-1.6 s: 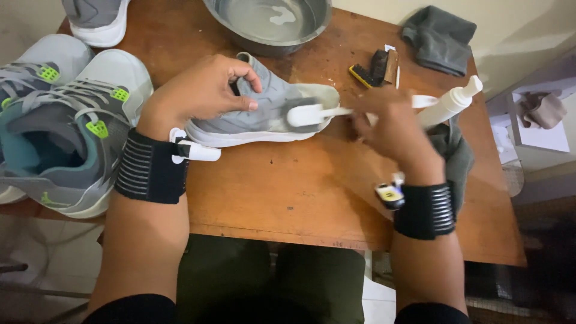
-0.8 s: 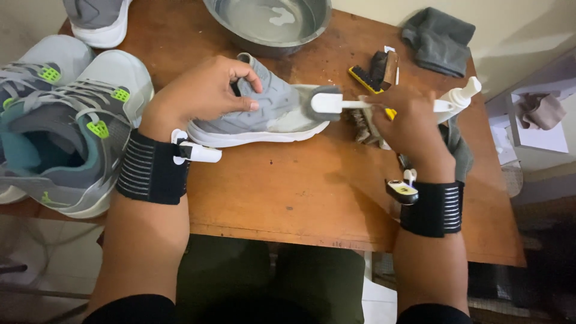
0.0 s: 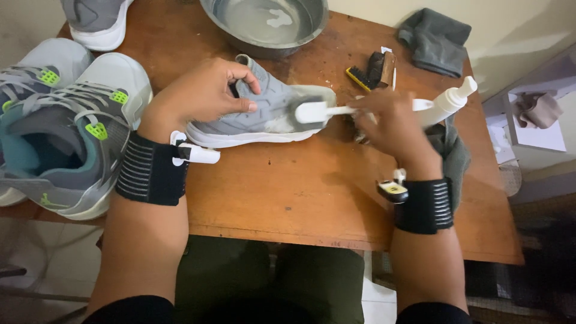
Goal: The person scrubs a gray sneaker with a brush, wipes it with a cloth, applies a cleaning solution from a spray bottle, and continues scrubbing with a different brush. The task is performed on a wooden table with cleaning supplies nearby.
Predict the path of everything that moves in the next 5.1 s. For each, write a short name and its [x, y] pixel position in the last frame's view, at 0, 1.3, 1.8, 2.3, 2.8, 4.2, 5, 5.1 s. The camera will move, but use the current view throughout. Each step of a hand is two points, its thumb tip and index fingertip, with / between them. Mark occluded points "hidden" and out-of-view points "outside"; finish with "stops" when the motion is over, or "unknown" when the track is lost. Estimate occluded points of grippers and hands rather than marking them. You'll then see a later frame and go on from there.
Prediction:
gray sneaker with white sole: [263, 112] [281, 98] [277, 91] [270, 96] [265, 103] [264, 120] stops
white long-handled brush with gray head: [351, 110] [373, 87] [366, 82] [374, 75] [374, 92] [334, 121] [353, 116] [359, 115]
left hand: [256, 109]/[254, 100] [277, 85]/[283, 84] [270, 72]/[280, 65] [256, 83]/[266, 78] [270, 110]/[267, 114] [252, 117]/[224, 113] stops
right hand: [360, 112]/[350, 109] [378, 95]/[372, 83] [374, 90]/[370, 82] [386, 86]/[380, 79] [381, 99]/[377, 96] [340, 126]/[335, 124] [364, 122]/[352, 115] [368, 119]/[356, 114]

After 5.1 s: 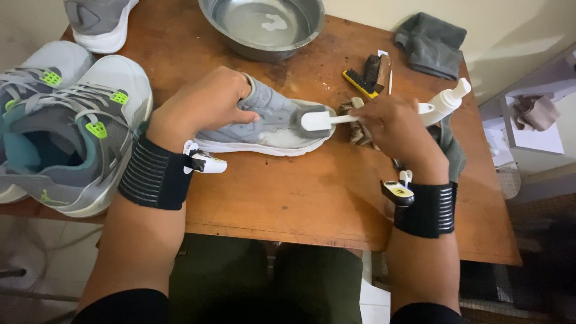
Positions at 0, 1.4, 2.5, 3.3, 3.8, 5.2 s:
white long-handled brush with gray head: [355, 117] [314, 124] [335, 112] [352, 106] [363, 105] [324, 111]
left hand: [252, 117]/[225, 114] [252, 119]/[226, 112] [254, 111]/[221, 99] [255, 109]/[224, 105] stops
right hand: [363, 121]/[351, 116] [328, 125]/[313, 125] [343, 116]/[330, 113] [359, 104]/[347, 105] [375, 109]/[361, 104] [328, 118]/[319, 115]

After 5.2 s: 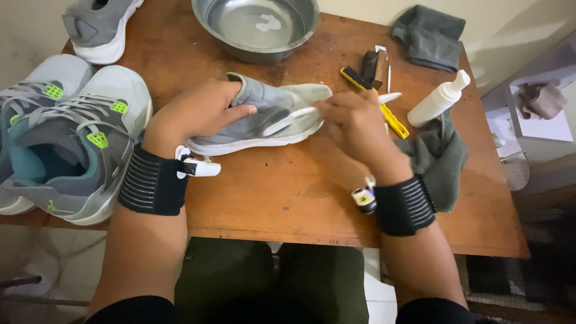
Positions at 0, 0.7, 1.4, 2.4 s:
white long-handled brush with gray head: [320, 110] [310, 109] [350, 87] [343, 92]
right hand: [325, 116]/[316, 114] [318, 114]/[310, 114] [359, 89]/[351, 86] [350, 95]/[343, 101]

